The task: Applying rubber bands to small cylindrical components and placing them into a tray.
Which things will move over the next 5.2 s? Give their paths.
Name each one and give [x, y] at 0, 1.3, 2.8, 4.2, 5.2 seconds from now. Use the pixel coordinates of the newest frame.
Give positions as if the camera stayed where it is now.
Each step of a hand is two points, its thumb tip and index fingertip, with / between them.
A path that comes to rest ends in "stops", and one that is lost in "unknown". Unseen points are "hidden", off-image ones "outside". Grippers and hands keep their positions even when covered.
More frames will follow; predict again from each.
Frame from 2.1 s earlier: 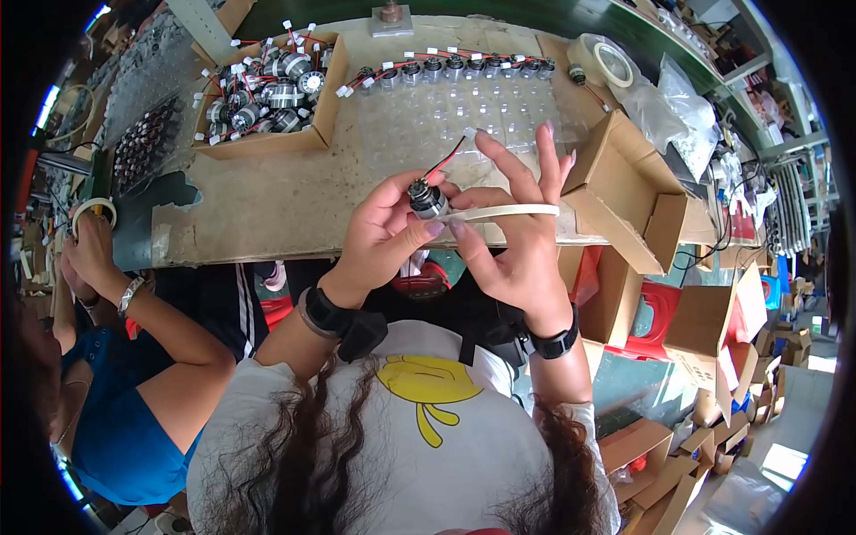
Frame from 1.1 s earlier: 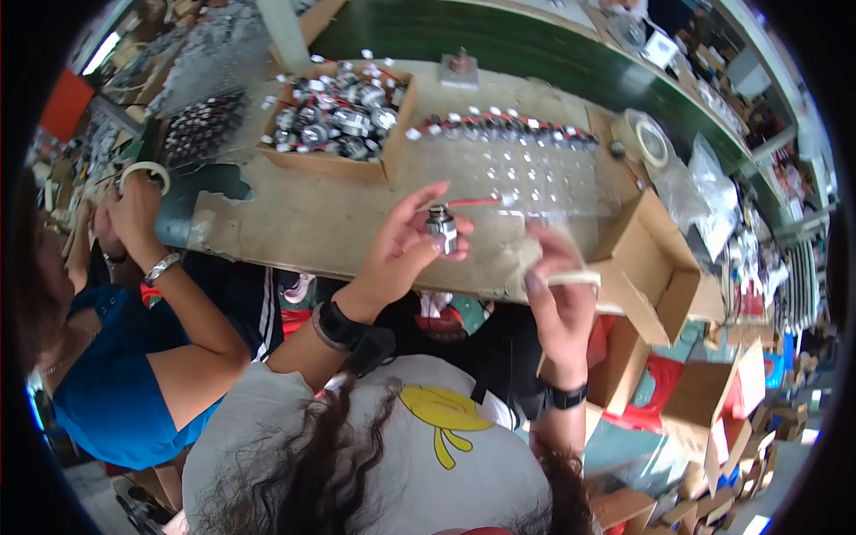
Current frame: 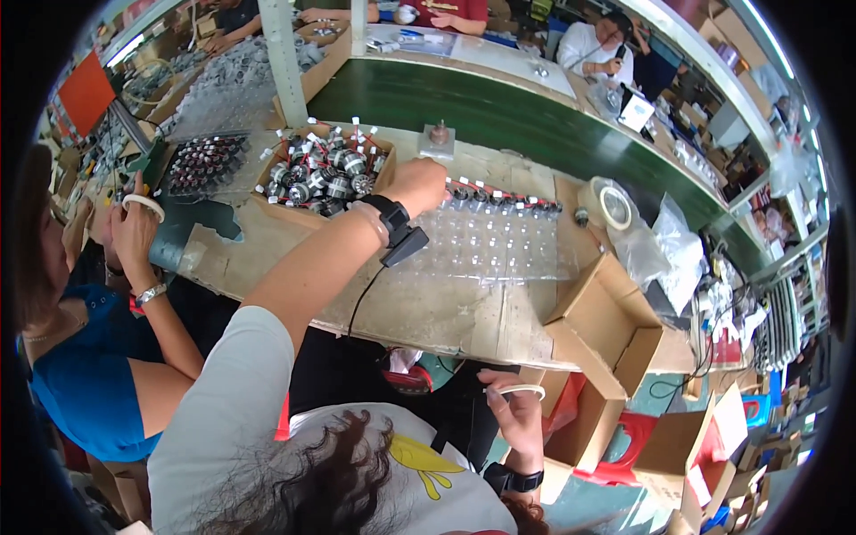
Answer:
thin roll of cream tape: [519, 392] [520, 321] [537, 313] [511, 318] [518, 312]
small metal cylindrical motor with wires: hidden [491, 288] [453, 300] [456, 298] [461, 301]
left hand: [439, 196]/[431, 186] [453, 281]/[473, 276] [450, 303]/[469, 278] [453, 317]/[462, 283] [455, 319]/[455, 283]
right hand: [489, 395]/[488, 392] [496, 305]/[496, 301] [502, 303]/[504, 292] [474, 316]/[474, 305] [480, 310]/[483, 303]

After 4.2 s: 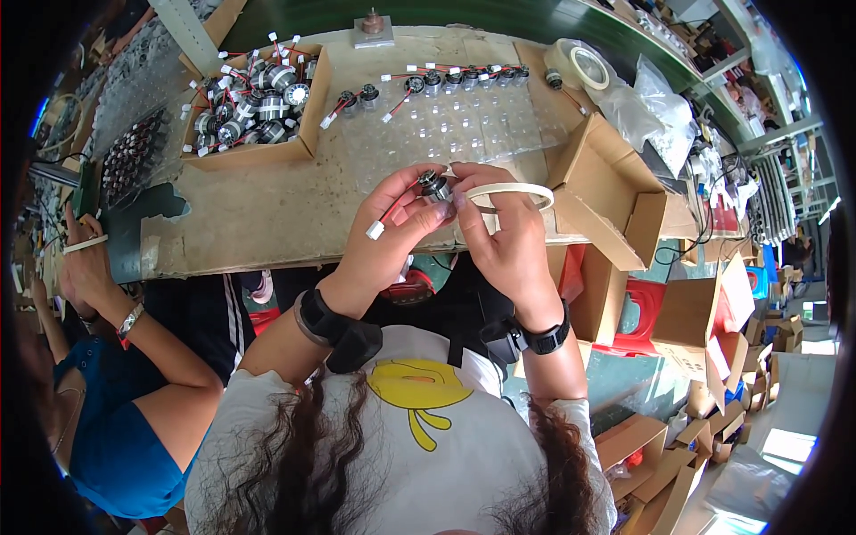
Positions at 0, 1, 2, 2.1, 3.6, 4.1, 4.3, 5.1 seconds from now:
thin roll of cream tape: [508, 197] [517, 187] [520, 189] [520, 189] [526, 184] [514, 181] [514, 185] [529, 189]
right hand: [464, 202]/[462, 189] [471, 193]/[472, 184] [471, 193]/[472, 188] [471, 193]/[471, 187] [474, 185]/[475, 180] [467, 193]/[467, 188] [463, 188]/[463, 182] [475, 189]/[483, 192]

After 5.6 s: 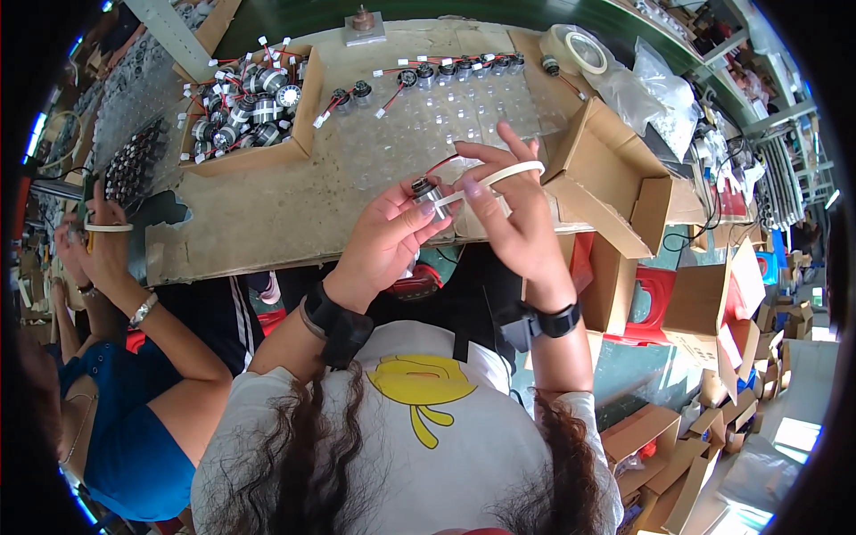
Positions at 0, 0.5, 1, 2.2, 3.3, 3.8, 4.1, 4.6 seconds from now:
thin roll of cream tape: [508, 175] [517, 181] [501, 179] [528, 203] [507, 197] [518, 196] [506, 203] [499, 200]
left hand: [424, 204]/[437, 180] [417, 204]/[428, 175] [419, 207]/[430, 176] [414, 208]/[425, 178] [413, 207]/[429, 174] [407, 201]/[422, 171] [413, 206]/[428, 174] [413, 208]/[426, 178]
right hand: [462, 199]/[464, 192] [467, 183]/[481, 168] [461, 202]/[463, 189] [479, 191]/[481, 183] [463, 194]/[462, 186] [460, 196]/[469, 186] [455, 198]/[462, 191] [455, 215]/[454, 205]

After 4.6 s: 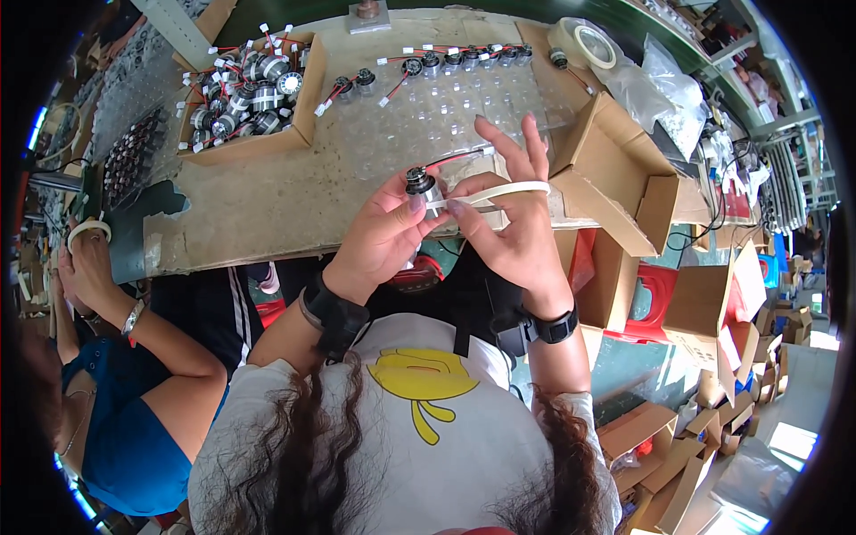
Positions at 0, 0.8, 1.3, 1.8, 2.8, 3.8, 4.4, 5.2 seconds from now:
thin roll of cream tape: [504, 194] [500, 212] [510, 201] [507, 228] [523, 227] [520, 267] [524, 244] [521, 232]
small metal cylindrical motor with wires: [424, 191] [420, 189] [420, 189] [418, 199] [424, 202] [418, 200] [416, 200] [415, 214]
left hand: [416, 200]/[430, 169] [426, 208]/[426, 164] [418, 209]/[425, 166] [428, 226]/[432, 172] [420, 221]/[431, 175] [415, 223]/[418, 171] [415, 227]/[417, 174] [432, 237]/[424, 188]
right hand: [459, 208]/[459, 198] [449, 204]/[450, 191] [468, 202]/[463, 189] [453, 216]/[452, 206] [464, 217]/[465, 217] [458, 236]/[458, 244] [457, 221]/[466, 229] [476, 192]/[484, 196]

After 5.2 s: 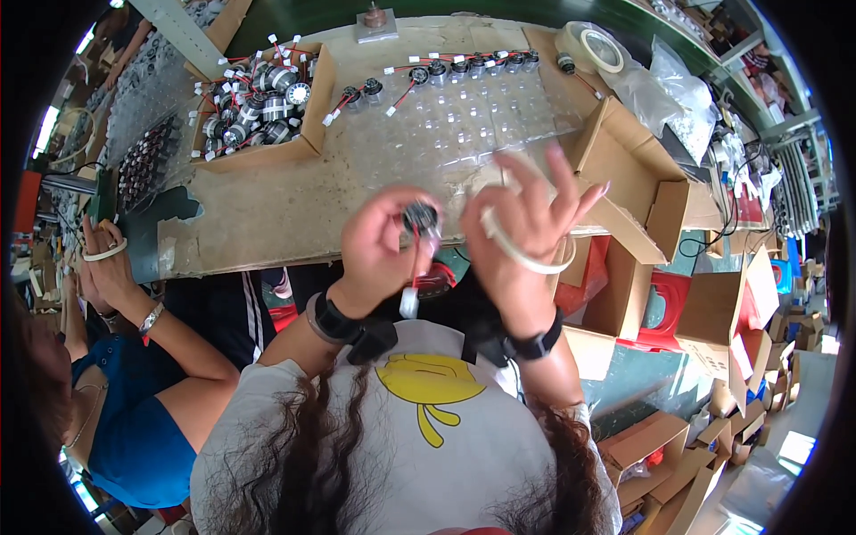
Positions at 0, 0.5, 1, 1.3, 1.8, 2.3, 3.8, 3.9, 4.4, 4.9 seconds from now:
thin roll of cream tape: [527, 242] [565, 254] [568, 260] [568, 272] [535, 202] [513, 215] [530, 202] [529, 201] [524, 216] [527, 197]
small metal cylindrical motor with wires: [421, 225] [247, 101] hidden hidden hidden hidden hidden hidden hidden hidden
small metal cylindrical motor with wires: [419, 76] [419, 76] [419, 76] [434, 104] [465, 163] [440, 179] [452, 211] [453, 209] [441, 202] [433, 207]
left hand: [438, 247]/[429, 199] [259, 95]/[243, 84] [399, 73]/[387, 58] [418, 72]/[408, 59] [437, 146]/[455, 144] [427, 189]/[439, 156] [449, 228]/[462, 205] [450, 226]/[460, 199] [439, 214]/[447, 184] [431, 221]/[442, 190]
right hand: [482, 202]/[490, 206] [508, 228]/[519, 235] [518, 239]/[529, 247] [518, 252]/[527, 256] [479, 189]/[496, 163] [465, 198]/[468, 189] [476, 226]/[478, 221] [474, 226]/[477, 220] [465, 220]/[465, 205] [474, 193]/[483, 182]

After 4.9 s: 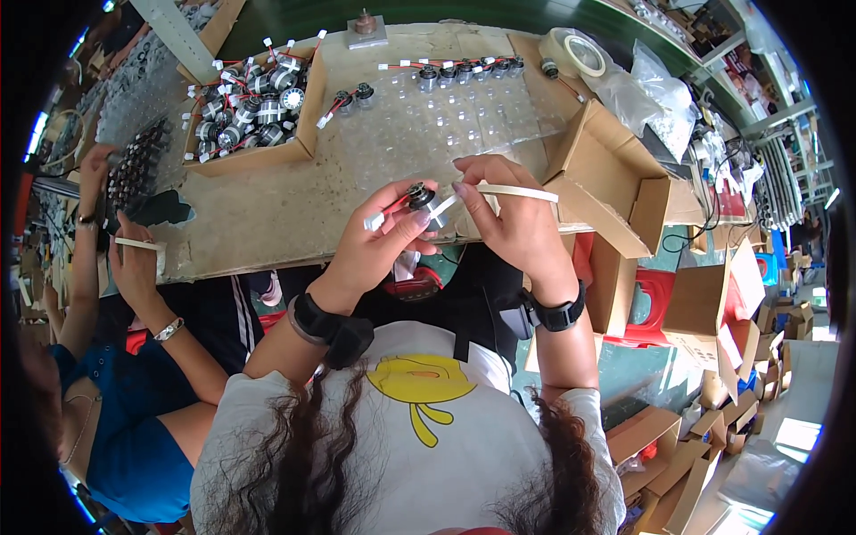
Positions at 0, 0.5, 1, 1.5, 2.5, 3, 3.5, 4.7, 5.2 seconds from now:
thin roll of cream tape: [515, 193] [530, 221] [503, 211] [499, 193] [523, 174] [514, 182] [503, 181] [494, 184] [490, 182]
right hand: [464, 189]/[473, 179] [477, 188]/[486, 182] [453, 198]/[459, 190] [452, 197]/[453, 184] [477, 182]/[480, 175] [467, 188]/[469, 183] [454, 191]/[458, 187] [454, 199]/[456, 184] [452, 201]/[450, 184]

